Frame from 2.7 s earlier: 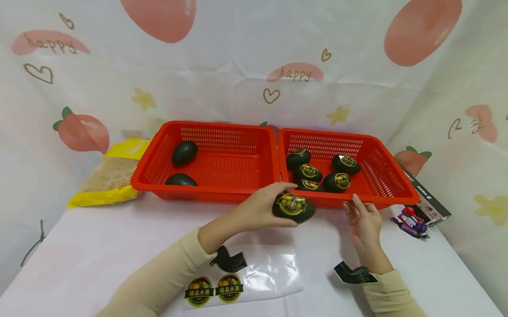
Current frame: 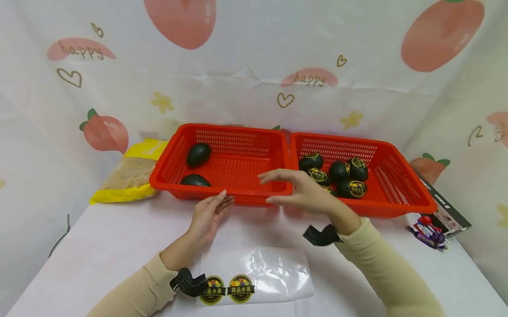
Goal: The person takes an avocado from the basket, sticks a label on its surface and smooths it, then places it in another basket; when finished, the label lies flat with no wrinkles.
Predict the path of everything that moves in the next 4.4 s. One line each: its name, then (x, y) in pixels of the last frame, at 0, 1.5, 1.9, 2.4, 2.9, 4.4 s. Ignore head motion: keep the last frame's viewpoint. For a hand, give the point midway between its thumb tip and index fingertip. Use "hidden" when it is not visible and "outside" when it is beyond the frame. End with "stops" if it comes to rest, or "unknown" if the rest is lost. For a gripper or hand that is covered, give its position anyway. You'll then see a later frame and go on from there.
dark green avocado: (198, 155) (207, 155) (224, 157) (258, 224) (259, 216) (259, 220)
round black and gold sticker: (240, 289) (240, 289) (240, 289) (240, 289) (240, 289) (257, 278)
glossy white sticker backing sheet: (256, 276) (256, 276) (256, 276) (256, 276) (256, 276) (268, 269)
left hand: (224, 194) (226, 194) (225, 194) (223, 194) (235, 272) (259, 276)
right hand: (261, 194) (200, 155) (222, 162) (255, 225) (259, 218) (262, 274)

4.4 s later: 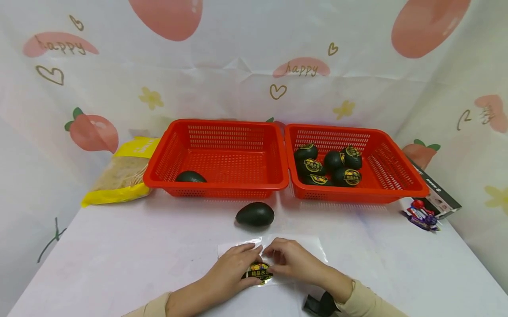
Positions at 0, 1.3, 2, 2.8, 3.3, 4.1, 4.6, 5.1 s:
round black and gold sticker: (258, 272) (260, 273) (260, 276) (259, 277) (271, 240) (262, 208) (260, 210) (260, 216)
left hand: (260, 269) (260, 265) (261, 271) (263, 276) (263, 282) (251, 208) (251, 210) (254, 215)
right hand: (263, 268) (266, 266) (261, 271) (263, 274) (272, 238) (267, 205) (264, 210) (260, 213)

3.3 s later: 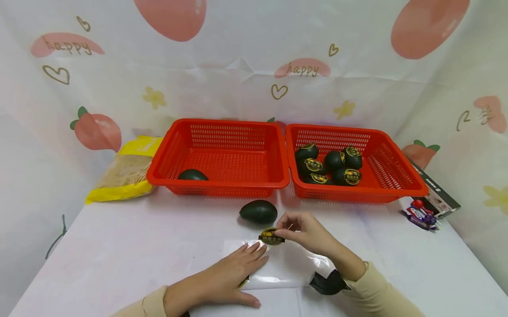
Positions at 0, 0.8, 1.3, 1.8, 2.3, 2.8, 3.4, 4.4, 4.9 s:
dark green avocado: (259, 212) (259, 212) (259, 215) (258, 216) (257, 218) (257, 221) (262, 224) (347, 172) (347, 177)
round black and gold sticker: (271, 237) (263, 206) (261, 208) (261, 214) (262, 215) (260, 218) (262, 224) hidden hidden
left hand: (264, 279) (252, 206) (252, 208) (255, 213) (260, 215) (258, 215) (262, 228) (355, 161) (359, 167)
right hand: (273, 235) (268, 204) (265, 209) (261, 211) (261, 213) (261, 216) (358, 194) stops

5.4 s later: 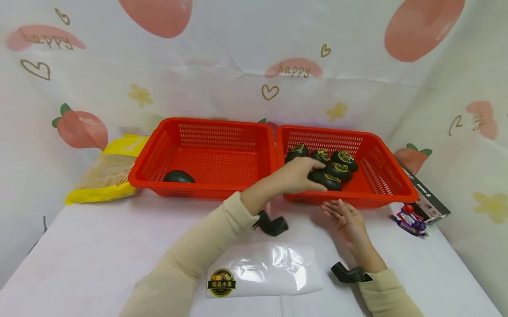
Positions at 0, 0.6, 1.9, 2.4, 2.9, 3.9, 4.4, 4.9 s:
dark green avocado: (179, 179) (179, 179) (179, 179) (187, 174) (201, 166) (243, 221) (236, 226) (223, 227)
round black and gold sticker: (221, 284) (218, 290) (218, 284) (218, 284) (218, 284) (218, 284) (222, 287) (234, 282)
glossy white sticker backing sheet: (265, 271) (259, 277) (253, 274) (253, 274) (253, 274) (253, 274) (261, 279) (272, 274)
left hand: (324, 180) (245, 283) (194, 190) (193, 190) (193, 190) (198, 197) (221, 279) (237, 273)
right hand: (335, 202) (282, 244) (175, 168) unknown

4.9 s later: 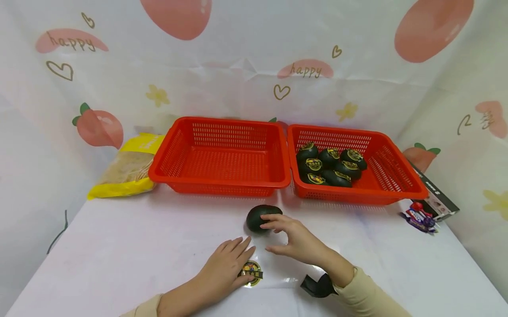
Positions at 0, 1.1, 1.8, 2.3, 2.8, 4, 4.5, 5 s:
dark green avocado: (264, 218) (264, 218) (264, 218) (256, 211) (258, 214) (262, 213) (266, 212) (267, 214)
round black and gold sticker: (250, 274) (252, 281) (254, 260) (267, 224) (263, 211) stops
left hand: (252, 266) (251, 278) (258, 264) (250, 210) (258, 215) (255, 209) (257, 211) (265, 216)
right hand: (261, 241) (256, 273) (264, 264) (275, 230) (267, 211) (259, 207) (268, 203) (377, 188)

